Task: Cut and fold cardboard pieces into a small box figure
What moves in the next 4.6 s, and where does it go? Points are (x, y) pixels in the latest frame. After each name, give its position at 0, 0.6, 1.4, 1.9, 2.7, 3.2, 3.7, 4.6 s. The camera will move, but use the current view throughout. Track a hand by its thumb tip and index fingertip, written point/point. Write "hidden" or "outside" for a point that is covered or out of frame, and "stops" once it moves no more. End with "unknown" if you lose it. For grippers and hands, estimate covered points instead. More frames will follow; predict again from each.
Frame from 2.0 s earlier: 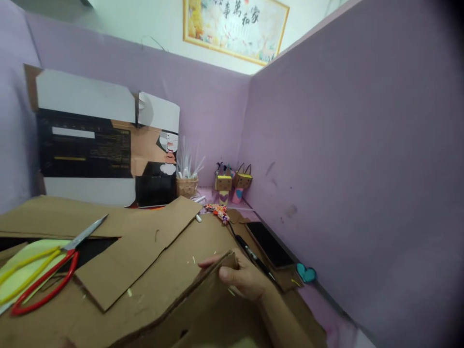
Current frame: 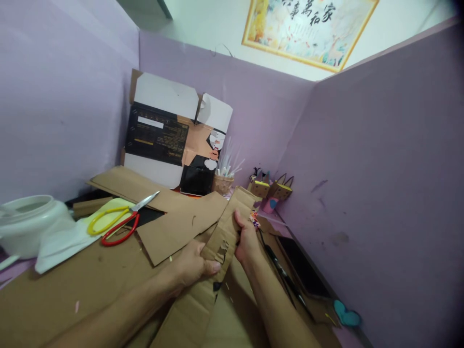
long folded brown cardboard strip: (212, 271) (214, 254) (231, 220) (244, 219) (254, 217) (252, 210) (244, 205) (249, 200)
left hand: (221, 267)/(223, 262) (227, 261)/(229, 271) (219, 257)/(221, 261) (217, 242)/(216, 247) (224, 261)/(226, 273) (211, 247)/(221, 246) (226, 277)/(227, 267) (229, 264)/(223, 274)
right hand: (232, 211)/(226, 210) (226, 217)/(226, 210) (222, 219)/(226, 211) (244, 211)/(244, 210) (254, 210)/(251, 211) (246, 210)/(250, 205) (220, 223)/(227, 219) (221, 224)/(229, 214)

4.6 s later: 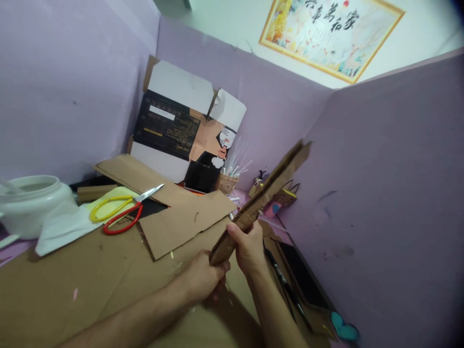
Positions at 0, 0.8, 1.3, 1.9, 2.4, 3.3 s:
long folded brown cardboard strip: (260, 202) (259, 233) (255, 235) (239, 227) (241, 234) (246, 242)
left hand: (234, 265)/(227, 274) (219, 279)/(210, 283) (221, 284)/(214, 284) (224, 265)/(222, 279) (226, 272)/(222, 286) (239, 289)/(220, 296)
right hand: (229, 224)/(237, 214) (275, 212)/(273, 211) (272, 211)/(265, 211) (246, 229)/(250, 208) (251, 216)/(252, 209) (256, 215)/(256, 213)

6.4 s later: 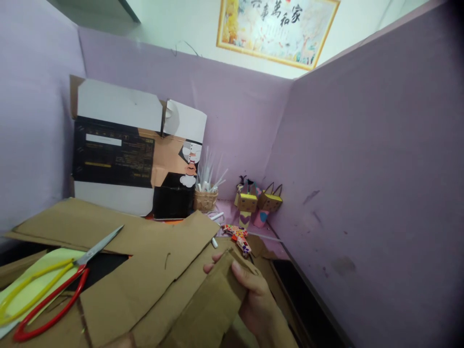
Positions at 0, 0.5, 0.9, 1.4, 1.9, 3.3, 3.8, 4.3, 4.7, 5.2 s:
long folded brown cardboard strip: (199, 319) (244, 254) (144, 292) outside outside outside outside outside (204, 316) (228, 293)
right hand: (232, 263)/(216, 256) (301, 334)/(306, 304) outside (224, 275)/(206, 267) (214, 283)/(211, 273) (210, 276)/(206, 274) (217, 274)/(216, 264) (256, 255)/(252, 251) (205, 293)/(207, 279) (230, 271)/(229, 263)

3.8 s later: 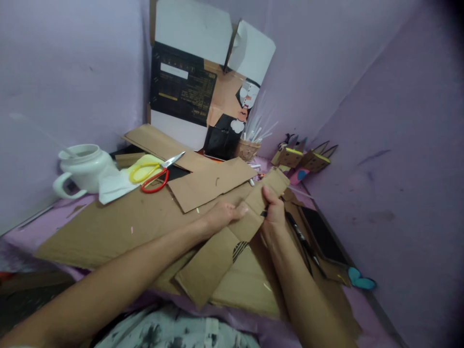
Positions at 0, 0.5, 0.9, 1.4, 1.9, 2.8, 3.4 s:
long folded brown cardboard strip: (233, 235) (260, 223) (258, 200) (275, 195) (277, 194) (286, 176) (275, 168)
left hand: (251, 211)/(247, 222) (252, 257)/(253, 254) (249, 208)/(248, 236) (244, 199)/(253, 237) (246, 205)/(248, 231) (245, 216)/(240, 228) (235, 211)/(231, 221)
right hand: (262, 189)/(261, 185) (300, 182)/(296, 180) (259, 190)/(257, 186) (276, 187)/(273, 185) (274, 187)/(274, 184) (253, 196)/(261, 185) (243, 197)/(247, 185)

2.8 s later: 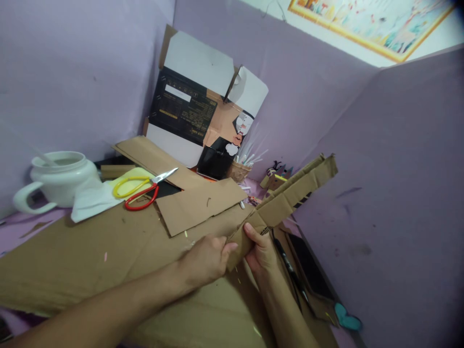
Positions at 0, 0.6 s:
long folded brown cardboard strip: (279, 206) (269, 196)
left hand: (238, 245)/(231, 259) (227, 239)/(221, 249)
right hand: (247, 224)/(254, 212) (237, 224)/(241, 210)

